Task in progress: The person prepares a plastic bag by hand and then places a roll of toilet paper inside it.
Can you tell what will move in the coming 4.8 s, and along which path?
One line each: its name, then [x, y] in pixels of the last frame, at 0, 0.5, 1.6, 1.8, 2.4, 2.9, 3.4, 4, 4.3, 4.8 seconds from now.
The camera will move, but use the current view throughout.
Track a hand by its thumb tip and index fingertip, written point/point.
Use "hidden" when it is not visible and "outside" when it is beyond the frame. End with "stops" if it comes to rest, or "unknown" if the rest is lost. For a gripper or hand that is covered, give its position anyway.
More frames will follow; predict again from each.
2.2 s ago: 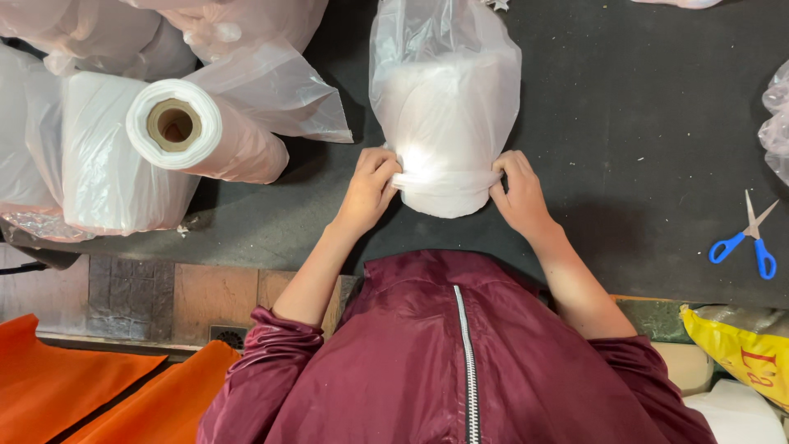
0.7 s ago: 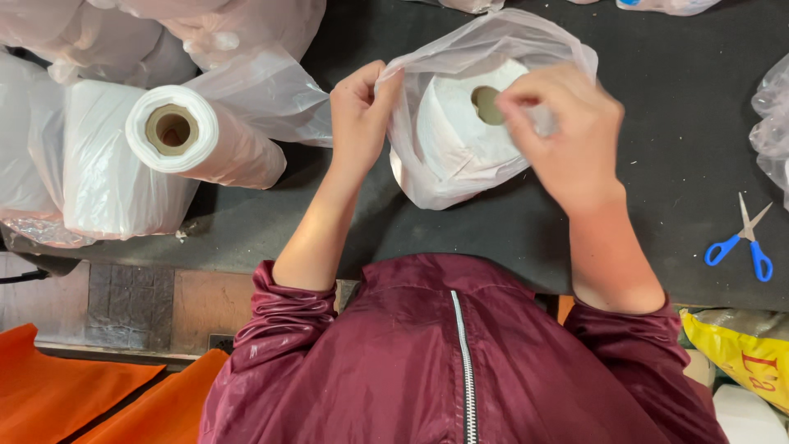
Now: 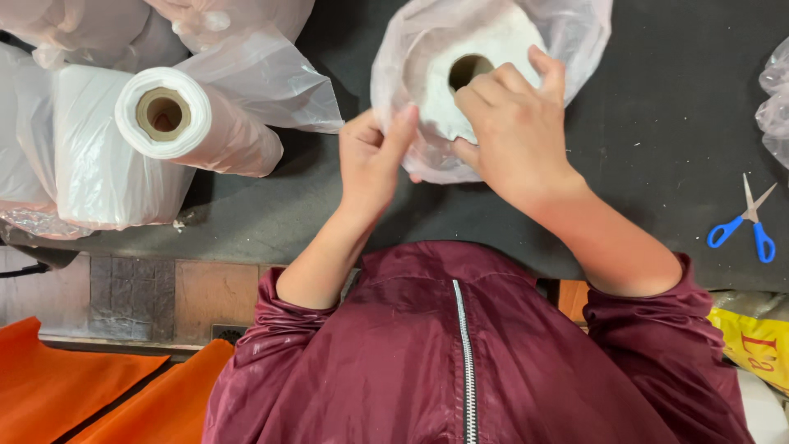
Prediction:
white toilet paper roll: [473, 76] [434, 122] stops
thin translucent plastic bag: [481, 68] [408, 67] [445, 92] [440, 87] [452, 83] [461, 81] [443, 85] [438, 99] [453, 99] [451, 89]
left hand: [415, 112]/[411, 150] [325, 65]/[300, 63] [354, 109]/[329, 88] [332, 76]/[322, 93] [360, 89]/[338, 83] [384, 48]/[381, 44] outside [396, 21]/[398, 28] [407, 71]/[403, 78] [401, 137]/[402, 21]
right hand: [461, 135]/[472, 117] [451, 180]/[439, 128] [591, 72]/[568, 79] [534, 150]/[563, 92] [556, 95]/[572, 104] [585, 16]/[543, 40] [551, 46]/[530, 18] [428, 97]/[433, 53] [453, 62]/[485, 66] [506, 155]/[496, 73]

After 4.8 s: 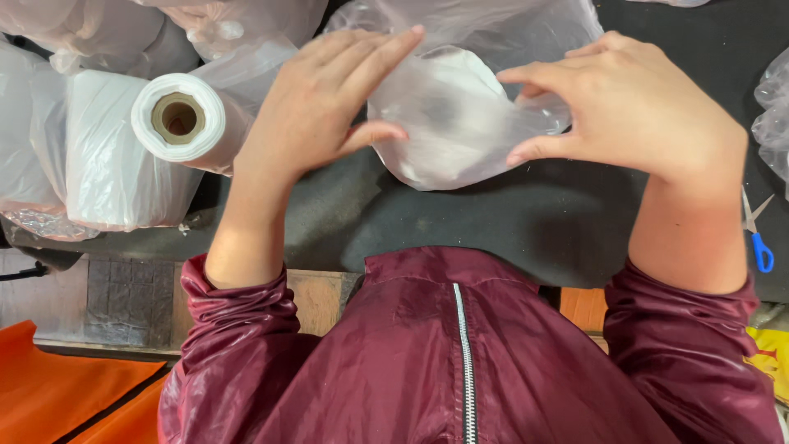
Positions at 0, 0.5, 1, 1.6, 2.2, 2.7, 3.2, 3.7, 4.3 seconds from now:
thin translucent plastic bag: [459, 96] [446, 117] [442, 117] [441, 126] [456, 135] [436, 116] [448, 126] [447, 124] [452, 120]
left hand: [410, 141]/[413, 30] [392, 109]/[357, 96] [370, 77]/[341, 85] [381, 124]/[320, 131] [424, 72]/[454, 23] [444, 141]/[435, 130] [415, 109]/[448, 92] [445, 116]/[443, 118] [456, 105]/[453, 127]
right hand: [510, 161]/[502, 82] [525, 153]/[546, 149] [519, 113]/[556, 109] [533, 92]/[531, 111] [525, 165]/[514, 199] [456, 111]/[460, 120] [467, 93]/[471, 105] [461, 135]/[461, 74] [464, 143]/[497, 131]

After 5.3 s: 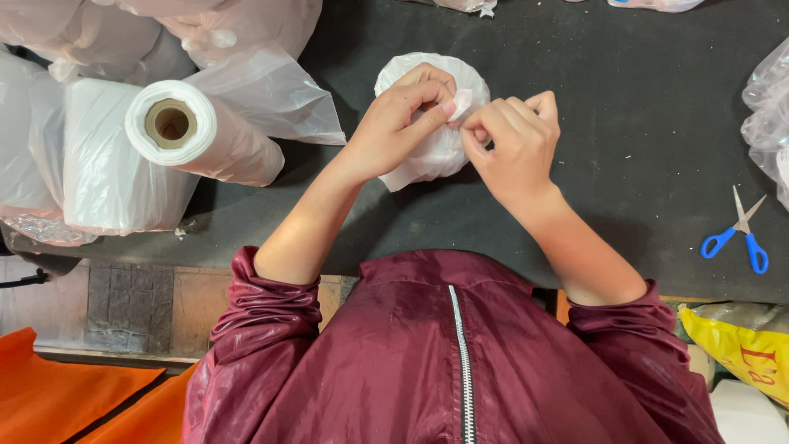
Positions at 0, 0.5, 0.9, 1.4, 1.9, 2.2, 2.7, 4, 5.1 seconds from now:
left hand: [455, 104]/[451, 129] [450, 105]/[450, 127] [452, 106]/[453, 129] [447, 101]/[447, 122] [422, 110]/[450, 114] [421, 113]/[448, 113] [415, 99]/[404, 117] [441, 123]/[452, 107] [441, 108]/[439, 116]
right hand: [485, 113]/[477, 138] [468, 133]/[475, 144] [489, 117]/[484, 137] [479, 115]/[463, 129] [459, 120]/[475, 119] [462, 103]/[495, 128] [485, 97]/[516, 128] [464, 96]/[465, 99] [453, 116]/[461, 95]

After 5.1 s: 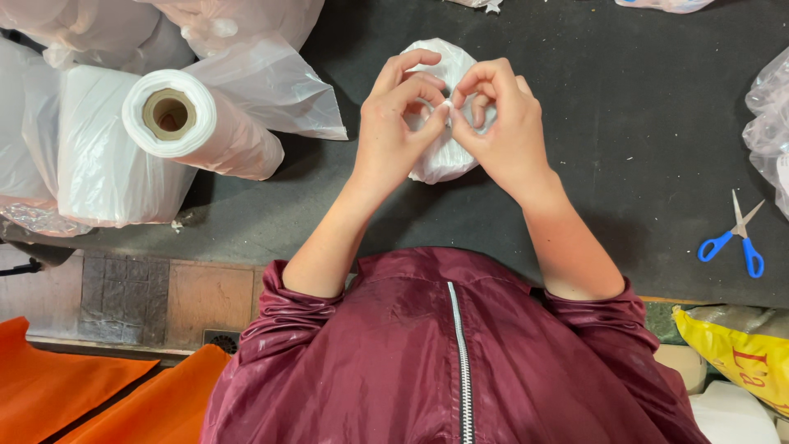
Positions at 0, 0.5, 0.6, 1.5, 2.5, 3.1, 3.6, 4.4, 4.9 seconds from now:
white toilet paper roll: [441, 111] [441, 111] [441, 111] [441, 111] [477, 153] [664, 266] outside [769, 362] [735, 304]
thin translucent plastic bag: [441, 111] [442, 113] [442, 114] [445, 115] [476, 154] [669, 262] outside [778, 362] [739, 305]
left hand: [446, 108]/[444, 116] [444, 113]/[449, 116] [445, 112]/[451, 116] [418, 126]/[435, 102] [389, 144]/[391, 123] [540, 217]/[555, 202] [595, 231]/[608, 231] [672, 256]/[682, 258] [706, 218]/[752, 164]
right hand: [458, 116]/[467, 95] [447, 121]/[456, 114] [445, 112]/[458, 114] [467, 115]/[473, 123] [487, 199]/[548, 86] [680, 315]/[741, 298] outside [763, 419]/[725, 379] [681, 326]/[660, 320]

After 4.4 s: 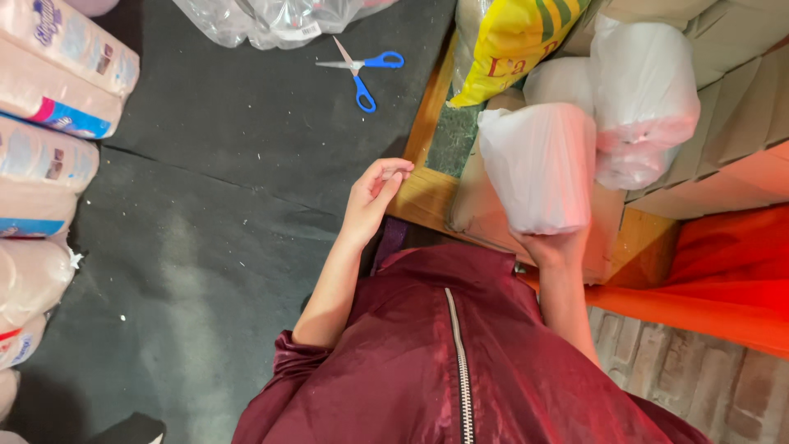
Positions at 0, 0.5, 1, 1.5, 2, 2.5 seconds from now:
white toilet paper roll: [540, 168] [520, 134] [559, 156] stops
thin translucent plastic bag: [538, 165] [520, 134] [559, 155] stops
crumpled clear plastic wrapping: [277, 19] [277, 19] outside [560, 42] [537, 132] [515, 125]
left hand: [398, 174]/[410, 166] [408, 118]/[380, 65] [383, 17]/[386, 20] [485, 98]/[515, 61] [512, 179]/[540, 164] [515, 203]/[526, 115]
right hand: [599, 197]/[571, 185] [531, 169]/[523, 174] [512, 201]/[501, 196] [545, 185]/[592, 162] [565, 191]/[584, 170] [496, 199]/[509, 176]

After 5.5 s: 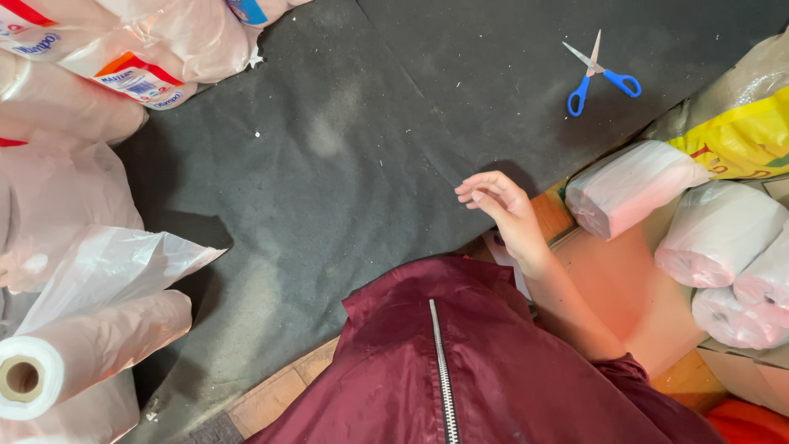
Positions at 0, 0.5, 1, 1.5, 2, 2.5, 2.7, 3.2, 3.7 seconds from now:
blue-handled scissors: [594, 69] [591, 65] [588, 71] [581, 86] [535, 112] [496, 141] [481, 148] [365, 107] [296, 116]
right hand: [474, 194]/[467, 182] [560, 91]/[619, 61] [573, 100]/[608, 63] [566, 102]/[593, 76] [525, 130]/[542, 115] [482, 146]/[502, 96] [471, 163]/[484, 111] [502, 164]/[498, 140] [534, 151]/[524, 128]

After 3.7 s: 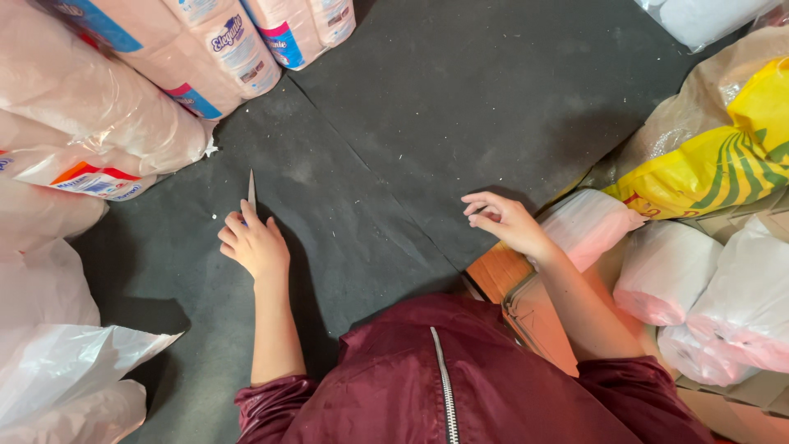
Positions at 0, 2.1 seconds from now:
left hand: [270, 224]/[244, 205] [367, 190]/[329, 164]
right hand: [472, 220]/[463, 199] outside

